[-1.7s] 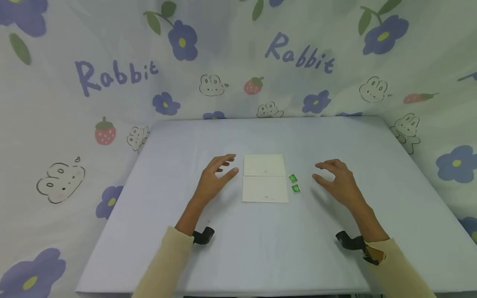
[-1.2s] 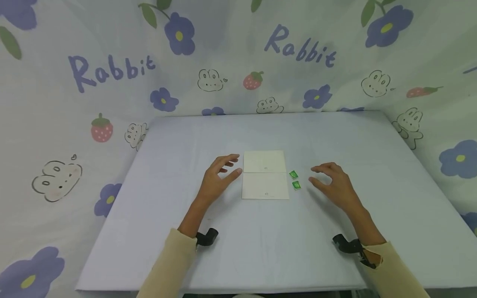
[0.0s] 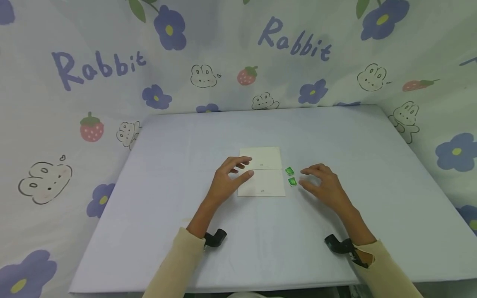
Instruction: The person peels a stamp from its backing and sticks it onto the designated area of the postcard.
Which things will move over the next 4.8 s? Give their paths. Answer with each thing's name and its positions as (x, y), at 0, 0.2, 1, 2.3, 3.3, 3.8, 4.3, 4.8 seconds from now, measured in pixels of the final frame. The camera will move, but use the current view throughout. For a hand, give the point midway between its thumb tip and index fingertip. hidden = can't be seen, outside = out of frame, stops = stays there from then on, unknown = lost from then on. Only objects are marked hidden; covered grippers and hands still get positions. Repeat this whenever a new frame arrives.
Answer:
left hand: (244, 166) (247, 166) (261, 170) (273, 173) (275, 175) (273, 174) stops

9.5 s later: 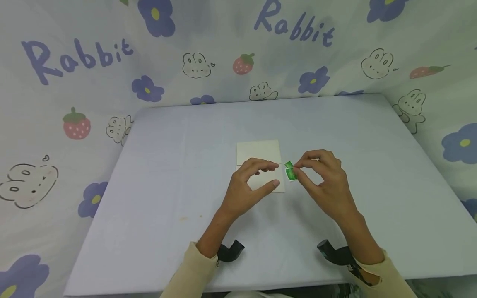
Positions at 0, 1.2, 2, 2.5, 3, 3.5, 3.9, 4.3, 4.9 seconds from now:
green postage stamp: (291, 174) (287, 178) (283, 181) (283, 179) (281, 180) (281, 179) (282, 181) (283, 184) (285, 178)
left hand: (271, 174) (273, 179) (273, 180) stops
right hand: (288, 171) (284, 176) (280, 178) (282, 180) (291, 177) (286, 181) (280, 182) (279, 185) (282, 181)

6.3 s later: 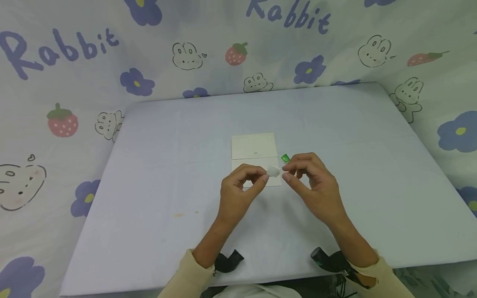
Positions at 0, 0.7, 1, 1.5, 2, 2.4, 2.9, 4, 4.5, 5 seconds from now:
small translucent stamp backing: hidden hidden hidden (285, 166) (294, 157) (293, 163) hidden hidden hidden hidden
right hand: (278, 176) (268, 177) (269, 177) (285, 165) (295, 157) (290, 164) (288, 171) (277, 174) (274, 177) (278, 171)

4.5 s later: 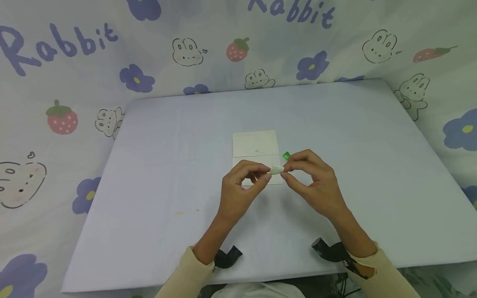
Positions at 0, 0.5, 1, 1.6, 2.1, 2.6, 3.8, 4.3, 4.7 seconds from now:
green postage stamp: (276, 169) (279, 164) (288, 158) (280, 152) (271, 152) (266, 160) (262, 159) (272, 148) (275, 144)
left hand: (262, 174) (258, 171) (246, 160) (239, 158) (251, 159) (255, 161) (252, 160) (238, 156) (225, 151)
right hand: (276, 176) (279, 170) (289, 163) (282, 155) (274, 154) (266, 162) (261, 162) (269, 149) (272, 145)

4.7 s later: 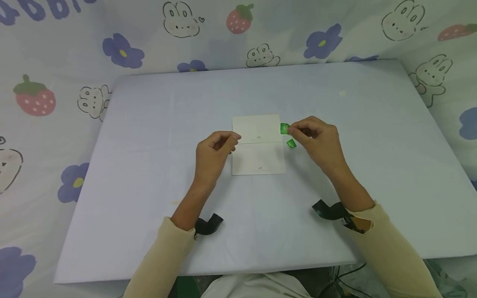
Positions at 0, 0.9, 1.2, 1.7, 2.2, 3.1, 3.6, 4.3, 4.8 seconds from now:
green postage stamp: (285, 128) (287, 123) (286, 123) (286, 123) (285, 124) (284, 123) (285, 123) (279, 120) (277, 119)
right hand: (282, 130) (285, 124) (285, 124) (284, 124) (283, 124) (282, 123) (283, 123) (277, 121) (275, 118)

